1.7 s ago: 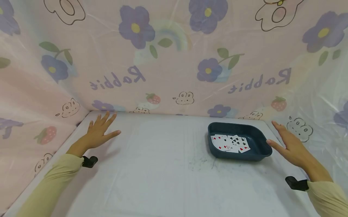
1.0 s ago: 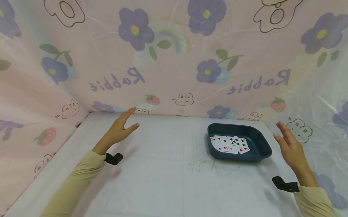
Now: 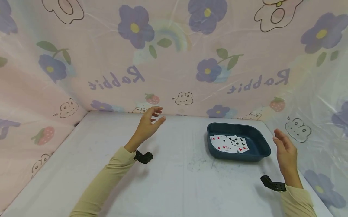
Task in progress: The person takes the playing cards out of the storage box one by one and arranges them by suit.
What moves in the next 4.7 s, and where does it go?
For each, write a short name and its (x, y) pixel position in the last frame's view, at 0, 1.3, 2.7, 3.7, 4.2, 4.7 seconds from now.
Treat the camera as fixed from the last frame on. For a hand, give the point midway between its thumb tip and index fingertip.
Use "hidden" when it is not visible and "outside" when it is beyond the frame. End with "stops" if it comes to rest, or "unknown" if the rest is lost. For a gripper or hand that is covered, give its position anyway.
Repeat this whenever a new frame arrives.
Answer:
left hand: (165, 113) (205, 117) (235, 132) (233, 144) (233, 148) (234, 151)
right hand: (280, 133) (273, 144) stops

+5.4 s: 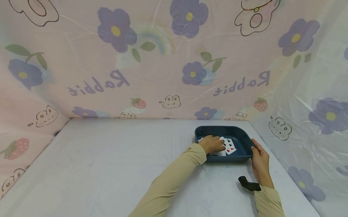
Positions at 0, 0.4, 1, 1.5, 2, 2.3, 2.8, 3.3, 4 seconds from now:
four of diamonds playing card: hidden (209, 142) (208, 143) (208, 143) (208, 144) (209, 144) (211, 144) (214, 144) (219, 145)
left hand: (223, 151) (223, 155) (222, 149) (216, 147) (216, 147) (219, 149) (217, 147) (216, 148) (219, 150)

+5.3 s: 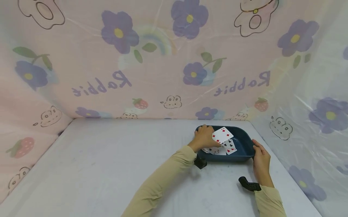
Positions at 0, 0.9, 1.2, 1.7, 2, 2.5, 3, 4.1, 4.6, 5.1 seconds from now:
four of diamonds playing card: (222, 135) (199, 127) (192, 126) (178, 124) (166, 122) (143, 124) (128, 128) (117, 138) (117, 140) (116, 141)
left hand: (219, 140) (196, 133) (189, 132) (176, 130) (163, 129) (141, 130) (126, 134) (115, 147) stops

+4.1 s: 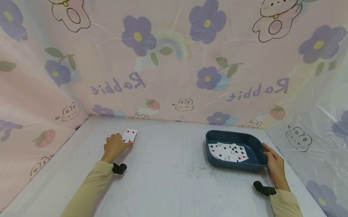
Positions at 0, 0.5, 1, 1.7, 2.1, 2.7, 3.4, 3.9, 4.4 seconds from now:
left hand: (127, 145) (127, 147) (126, 147) (138, 133) (151, 129) (177, 125) (201, 132) (214, 135) (224, 140)

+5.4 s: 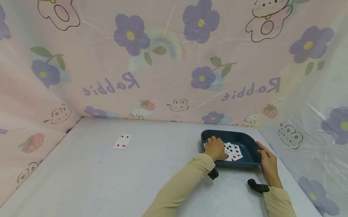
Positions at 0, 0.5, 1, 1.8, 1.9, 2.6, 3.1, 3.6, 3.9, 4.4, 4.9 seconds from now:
two of spades playing card: (220, 151) (221, 151) (221, 151) (224, 149) (224, 149) (228, 147) (228, 145) (225, 139) (221, 136) (211, 133) (195, 129)
left hand: (225, 152) (223, 153) (222, 152) (224, 155) (224, 155) (226, 149) (225, 149) (222, 145) (218, 141) (209, 137) (194, 133)

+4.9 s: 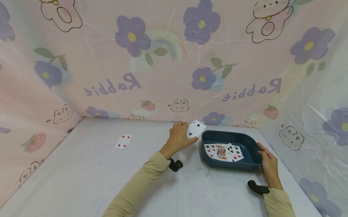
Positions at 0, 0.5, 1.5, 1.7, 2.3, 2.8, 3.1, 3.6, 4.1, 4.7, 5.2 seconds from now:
two of spades playing card: (195, 130) (182, 129) (152, 132) (148, 134) (143, 140) (142, 142) stops
left hand: (194, 134) (181, 134) (152, 138) (147, 140) (143, 147) (142, 149) (142, 148) (142, 146) (145, 141) (163, 132) (183, 130)

